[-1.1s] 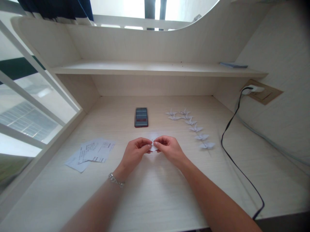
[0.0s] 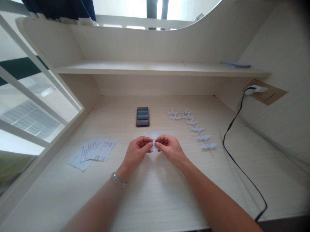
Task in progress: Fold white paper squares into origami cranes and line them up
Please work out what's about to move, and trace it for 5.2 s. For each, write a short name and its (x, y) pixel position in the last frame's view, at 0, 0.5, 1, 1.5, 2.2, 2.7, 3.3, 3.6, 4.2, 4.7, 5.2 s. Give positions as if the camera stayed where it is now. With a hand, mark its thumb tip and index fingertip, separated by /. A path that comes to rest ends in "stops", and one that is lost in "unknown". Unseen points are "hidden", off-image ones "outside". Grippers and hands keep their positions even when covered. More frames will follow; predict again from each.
left hand: (153, 144)/(153, 141) (154, 146)/(152, 143) (154, 147)/(150, 144) (152, 146)/(149, 143) (154, 147)/(153, 143) (154, 150)/(152, 147) (153, 149)/(153, 146) (152, 147)/(152, 144) stops
right hand: (156, 144)/(155, 142) (156, 145)/(155, 143) (156, 146)/(156, 143) (157, 146)/(157, 143) (158, 146)/(159, 143) (161, 150)/(158, 148) (161, 150)/(159, 147) (159, 145)/(159, 141) (158, 146)/(157, 142) (161, 139)/(161, 131) (171, 132)/(183, 138)

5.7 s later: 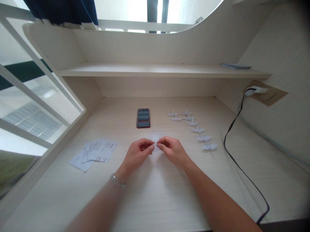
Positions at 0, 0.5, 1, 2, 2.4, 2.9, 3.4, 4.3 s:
left hand: (154, 147)/(155, 145) (154, 148)/(155, 147) (154, 148)/(155, 148) (154, 147)/(152, 144) (154, 147)/(151, 143) (153, 147)/(149, 143) (154, 147)/(149, 143) (153, 149)/(152, 145)

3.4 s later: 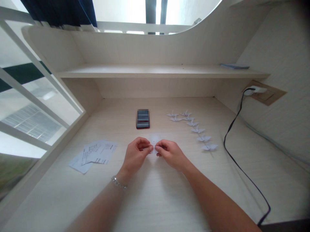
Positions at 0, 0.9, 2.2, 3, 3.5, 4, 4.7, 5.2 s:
left hand: (153, 148)/(149, 145) (153, 151)/(152, 146) (152, 149)/(153, 152) (154, 147)/(153, 143) (150, 143)/(147, 135) (152, 145)/(149, 137) (156, 149)/(156, 145) (154, 148)/(153, 143)
right hand: (156, 148)/(155, 150) (158, 150)/(156, 153) (162, 150)/(159, 151) (158, 145)/(156, 147) (160, 142)/(157, 144) (161, 138)/(158, 144) (161, 140)/(162, 147) (159, 144)/(156, 142)

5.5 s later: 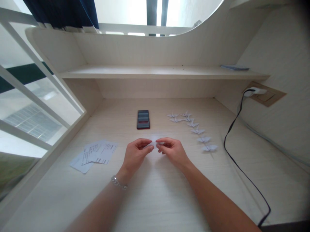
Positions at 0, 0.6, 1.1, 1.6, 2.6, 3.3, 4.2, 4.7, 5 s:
left hand: (154, 147)/(152, 142) (154, 148)/(153, 143) (155, 150)/(155, 148) (156, 150)/(155, 149) (154, 151)/(157, 150) (153, 151)/(155, 149) (155, 149)/(154, 147) (153, 149)/(152, 145) (153, 147)/(152, 143)
right hand: (157, 146)/(156, 142) (157, 147)/(156, 145) (156, 150)/(155, 149) (157, 150)/(155, 148) (157, 149)/(155, 148) (157, 147)/(156, 148) stops

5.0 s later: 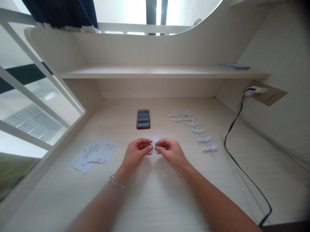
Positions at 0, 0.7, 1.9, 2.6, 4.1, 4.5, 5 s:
left hand: (153, 147)/(152, 143) (152, 145)/(152, 142) (153, 152)/(153, 149) stops

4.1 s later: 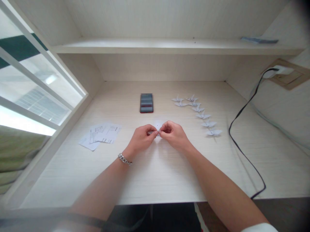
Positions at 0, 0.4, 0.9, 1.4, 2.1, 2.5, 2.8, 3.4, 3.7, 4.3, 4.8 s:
partly folded white origami paper: (157, 133) (157, 133) (158, 133) (158, 133) (158, 130) (157, 125) (160, 125) (161, 128) (158, 131) stops
left hand: (158, 132)/(158, 134) (157, 132)/(158, 133) (157, 131)/(158, 132) (158, 131)/(159, 133) (156, 131)/(159, 130) (154, 126)/(154, 124) (158, 129)/(160, 128) (157, 130)/(158, 129) stops
right hand: (162, 133)/(161, 131) (162, 133)/(161, 129) (161, 131)/(159, 132) (162, 132)/(158, 130) (162, 129)/(161, 126) (164, 125)/(166, 124) (161, 127)/(165, 124) (166, 122)/(164, 124) (159, 131)/(159, 130) (160, 133)/(159, 131) (160, 130)/(159, 129)

